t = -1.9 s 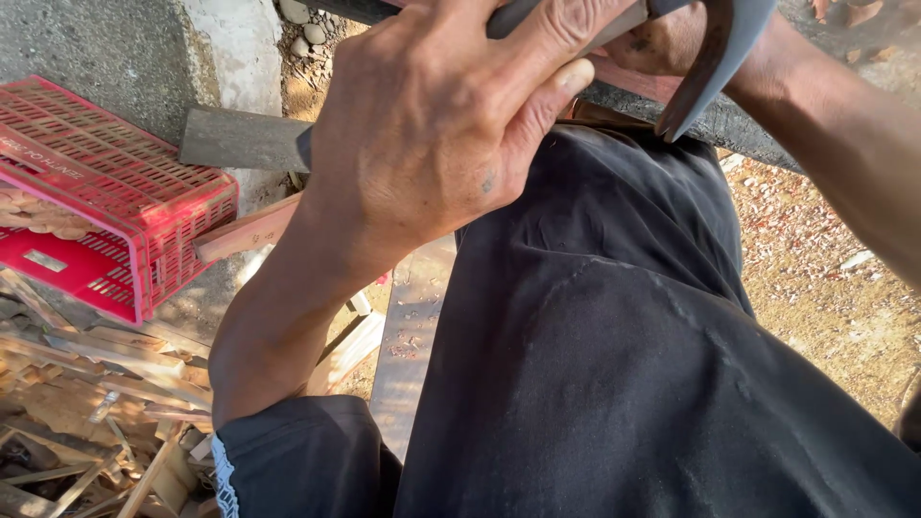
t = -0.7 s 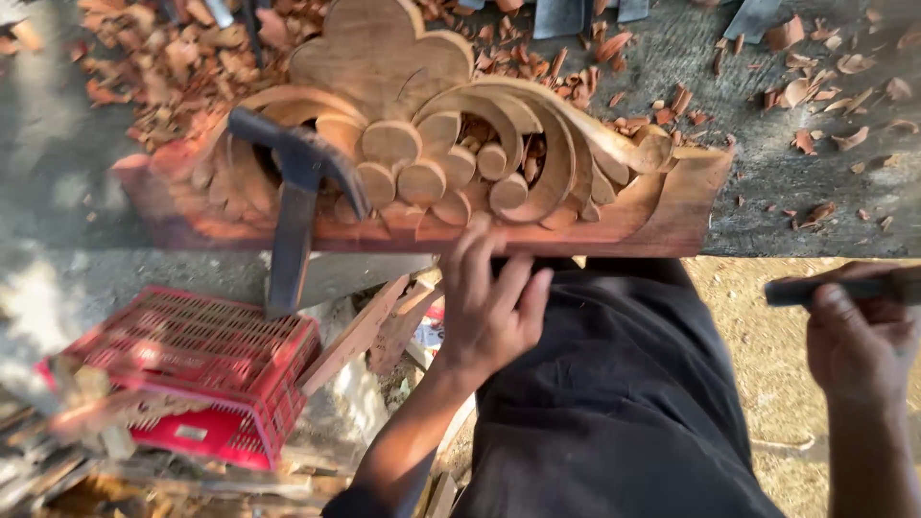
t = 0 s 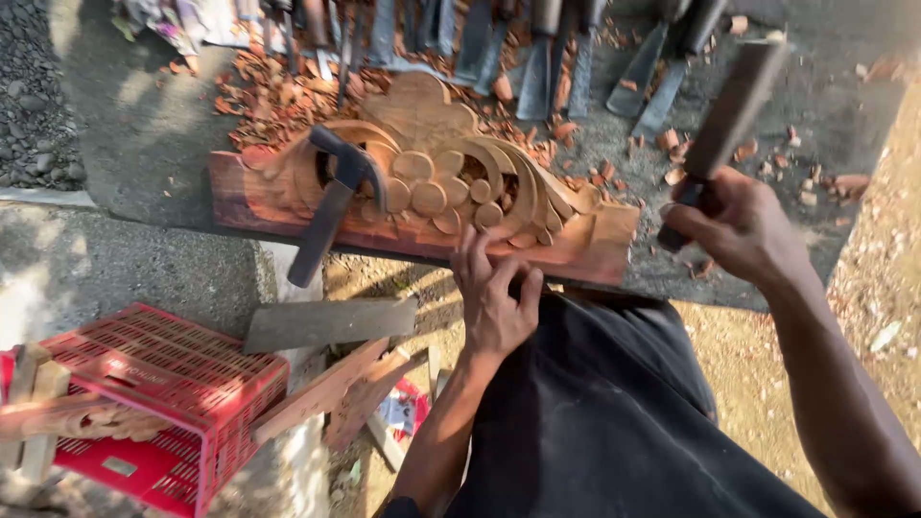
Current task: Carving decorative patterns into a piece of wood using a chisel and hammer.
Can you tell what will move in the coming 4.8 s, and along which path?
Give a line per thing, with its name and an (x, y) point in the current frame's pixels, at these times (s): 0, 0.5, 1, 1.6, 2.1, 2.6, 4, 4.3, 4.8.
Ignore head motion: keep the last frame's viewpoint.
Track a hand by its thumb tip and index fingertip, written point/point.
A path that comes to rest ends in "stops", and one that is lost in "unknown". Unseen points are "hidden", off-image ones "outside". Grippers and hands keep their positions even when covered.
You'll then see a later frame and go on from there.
chisel with thick brown handle: (712, 144) (160, 182) outside outside stops
long chisel with dark handle and flat blade: (586, 43) (586, 43) (586, 43) (586, 43) (586, 43) (586, 43) (586, 43) (586, 43) (645, 24)
left hand: (537, 272)/(521, 253) (322, 226)/(328, 178) outside (116, 54)/(114, 47) (163, 64)/(166, 62) (170, 60)/(166, 47) unknown
right hand: (675, 218)/(680, 206) (387, 279)/(387, 251) (448, 270)/(464, 283) (464, 428)/(505, 399) (191, 202)/(252, 301) unknown

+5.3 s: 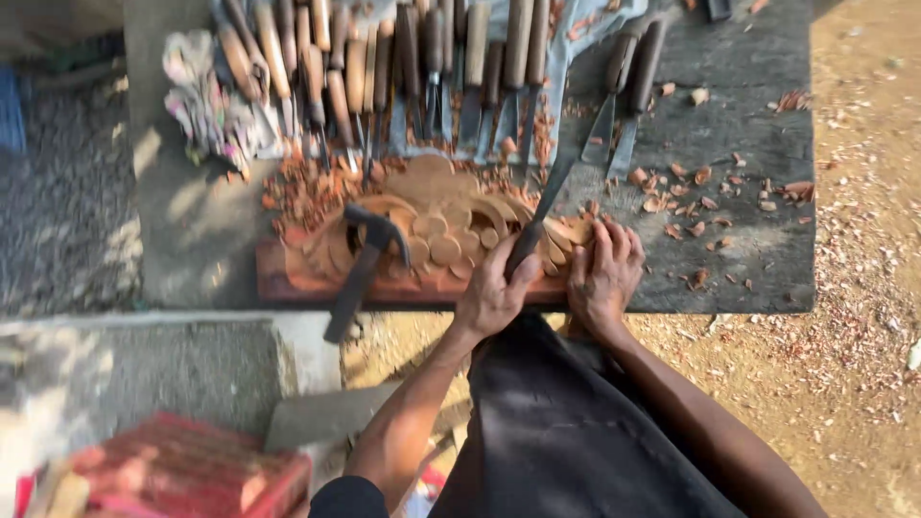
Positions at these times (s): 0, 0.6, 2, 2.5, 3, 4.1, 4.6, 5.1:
long chisel with dark handle and flat blade: (540, 219) (358, 376) (445, 400) (453, 324) (418, 303) (416, 294) stops
left hand: (532, 261)/(521, 232) (398, 378)/(393, 390) (473, 401)/(478, 412) (489, 374)/(477, 360) (427, 339)/(431, 327) (435, 335)/(442, 328) (439, 333)/(446, 326) (428, 373)/(433, 394)
right hand: (578, 248)/(596, 221) (543, 258)/(545, 223) (503, 249)/(504, 207) (477, 361)/(455, 339) (451, 336)/(427, 318) (449, 339)/(444, 311) (438, 319)/(456, 303) (436, 314)/(457, 303)

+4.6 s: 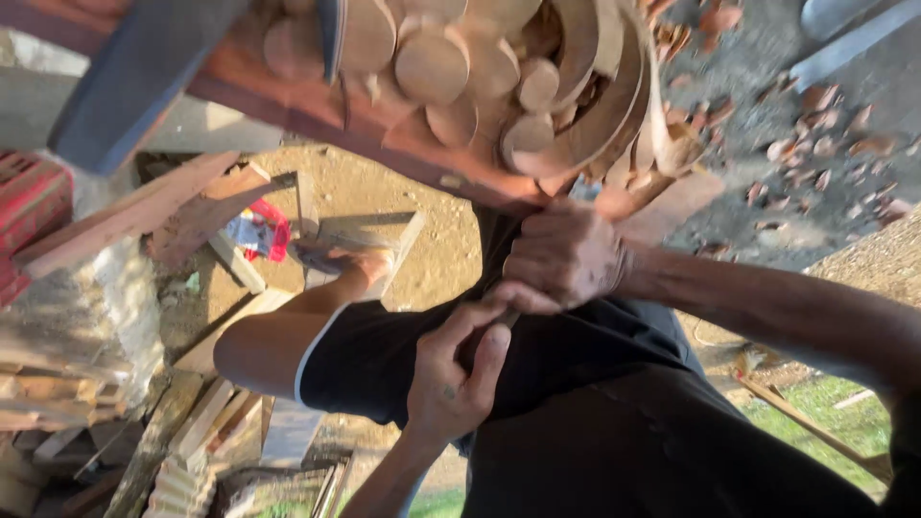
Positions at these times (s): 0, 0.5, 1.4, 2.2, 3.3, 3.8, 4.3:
long chisel with dark handle and flat blade: (521, 281) (519, 279) (533, 265) (497, 282) (515, 264) (510, 268) (511, 259)
left hand: (502, 330)/(506, 301) (448, 369)/(440, 390) (458, 347)/(450, 360) (475, 340)/(479, 298) (501, 299)/(506, 276) (485, 319)/(490, 287) (496, 311)/(497, 290)
right hand: (499, 282)/(541, 268) (500, 272)/(541, 268) (514, 245)/(555, 248) (500, 327)/(487, 268) (497, 287)/(533, 256) (505, 304)/(498, 253) (495, 278)/(518, 253)

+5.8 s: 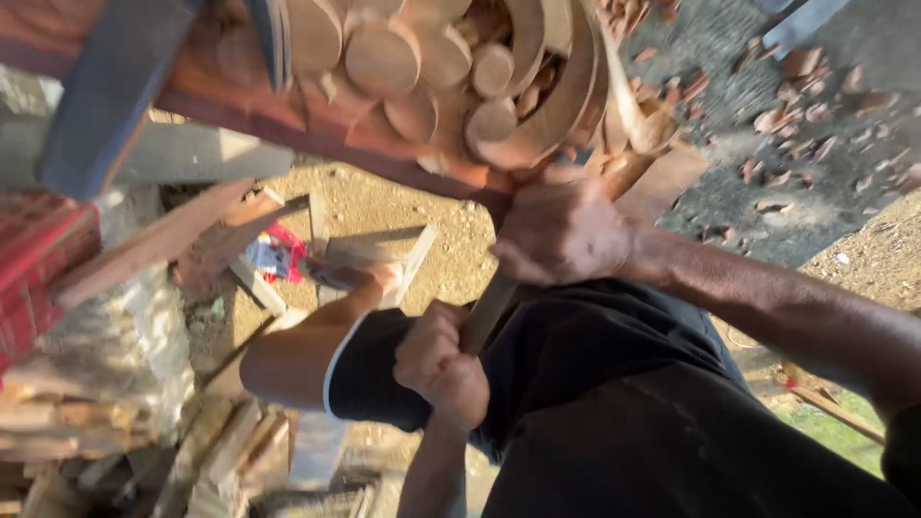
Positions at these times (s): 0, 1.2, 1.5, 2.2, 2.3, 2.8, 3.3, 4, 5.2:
long chisel with dark handle and flat blade: (518, 262) (509, 275) (513, 272) (524, 259) (525, 253) (529, 242) (531, 239) (542, 228) (506, 281)
left hand: (453, 361)/(446, 364) (495, 336)/(493, 294) (495, 327)/(495, 290) (510, 313)/(510, 286) (514, 313)/(513, 285) (510, 298)/(508, 262) (485, 332)/(482, 342) (504, 319)/(483, 331) (490, 335)/(492, 289)
right hand: (497, 240)/(535, 242) (507, 315)/(507, 265) (505, 312)/(513, 263) (499, 276)/(528, 251) (500, 265)/(532, 250) (506, 221)/(543, 223) (507, 224)/(546, 223) (518, 214)/(555, 214) (522, 327)/(488, 260)

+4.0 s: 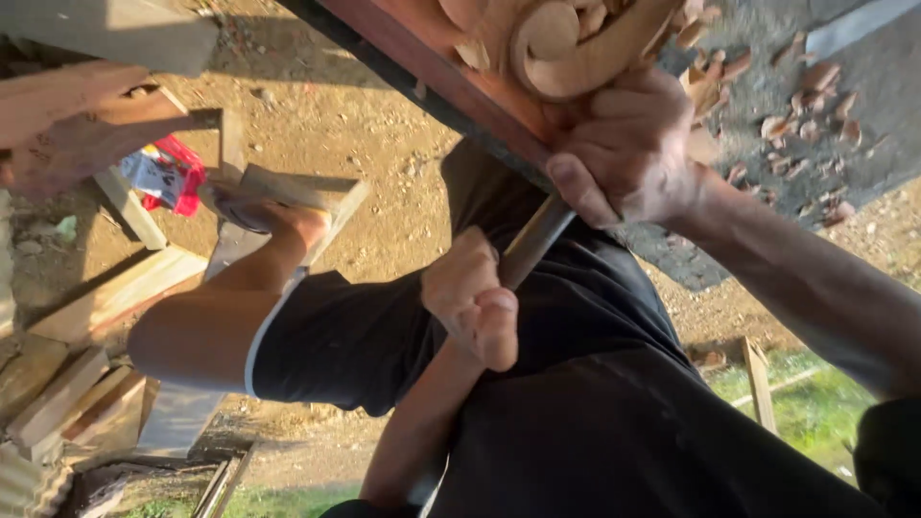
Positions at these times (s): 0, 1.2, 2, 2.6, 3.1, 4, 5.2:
long chisel with dark handle and flat blade: (573, 194) (529, 251) (538, 228) (535, 236) (537, 217) (521, 216) (528, 195)
left hand: (507, 296)/(471, 307) (513, 315)/(515, 258) (512, 280)/(513, 235) (517, 292)/(519, 239) (511, 266)/(512, 227) (492, 262)/(499, 214) (421, 291)/(405, 282)
right hand: (552, 172)/(586, 182) (531, 309)/(505, 222) (510, 288)/(530, 210) (527, 296)/(522, 210) (511, 264)/(544, 205) (506, 244)/(515, 192) (501, 169)/(535, 177)

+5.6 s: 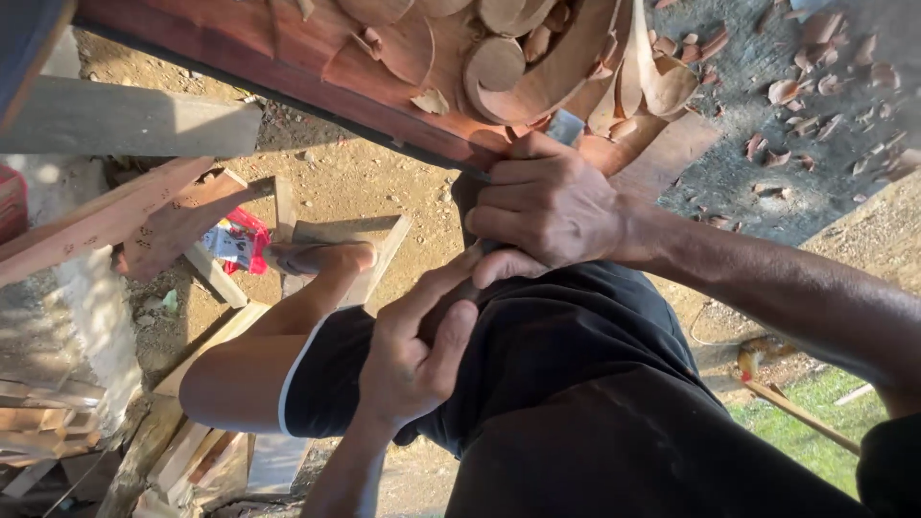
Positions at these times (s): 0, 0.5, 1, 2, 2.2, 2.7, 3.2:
long chisel with dark handle and flat blade: (497, 242) (507, 230) (506, 211) (525, 199) (527, 200) (606, 251) (509, 243)
left hand: (473, 302)/(478, 252) (473, 286)/(481, 248) (484, 265)/(489, 237) (453, 306)/(433, 311) (451, 296)/(446, 301) (554, 329)/(547, 285) (484, 304)/(489, 261)
right hand: (470, 267)/(498, 222) (477, 256)/(504, 218) (474, 213)/(506, 205) (500, 185)/(536, 190) (503, 181)/(546, 188) (564, 258)/(589, 240) (491, 294)/(507, 235)

